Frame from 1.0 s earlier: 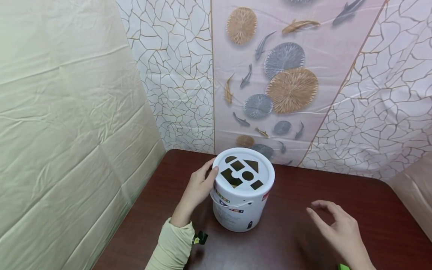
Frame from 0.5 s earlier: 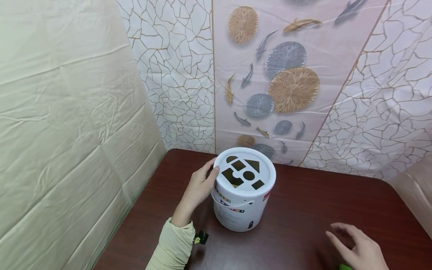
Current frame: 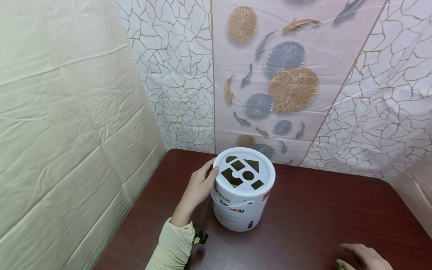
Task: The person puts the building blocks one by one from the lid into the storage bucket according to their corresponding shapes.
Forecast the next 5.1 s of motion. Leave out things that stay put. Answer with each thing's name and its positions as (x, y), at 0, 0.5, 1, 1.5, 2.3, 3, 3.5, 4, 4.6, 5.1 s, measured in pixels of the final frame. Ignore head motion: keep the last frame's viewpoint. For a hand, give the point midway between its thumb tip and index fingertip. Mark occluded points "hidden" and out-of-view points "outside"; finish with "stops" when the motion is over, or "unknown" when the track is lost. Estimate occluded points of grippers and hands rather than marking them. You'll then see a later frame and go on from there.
green rectangular block: (342, 268) (342, 268) (340, 265) (339, 261) (305, 211) (283, 178) (267, 174) (260, 178) stops
right hand: (339, 250) (340, 260) unknown

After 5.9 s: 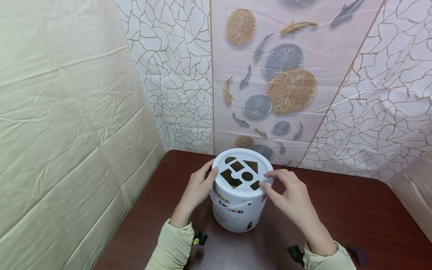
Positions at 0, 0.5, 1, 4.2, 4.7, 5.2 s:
dark purple triangular block: (358, 255) (358, 255) (358, 255) hidden (339, 223) (329, 208)
right hand: (267, 180) (279, 185) (300, 197) unknown

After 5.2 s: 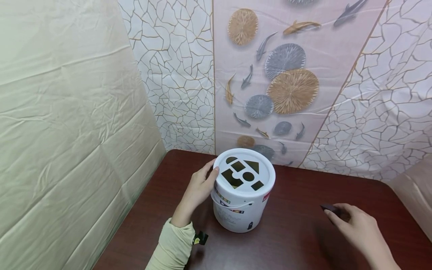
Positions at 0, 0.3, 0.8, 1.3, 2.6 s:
dark purple triangular block: (330, 208) (321, 199) (305, 183) (284, 165) (250, 163)
right hand: (331, 208) (322, 199) (307, 183) (286, 166) (255, 159)

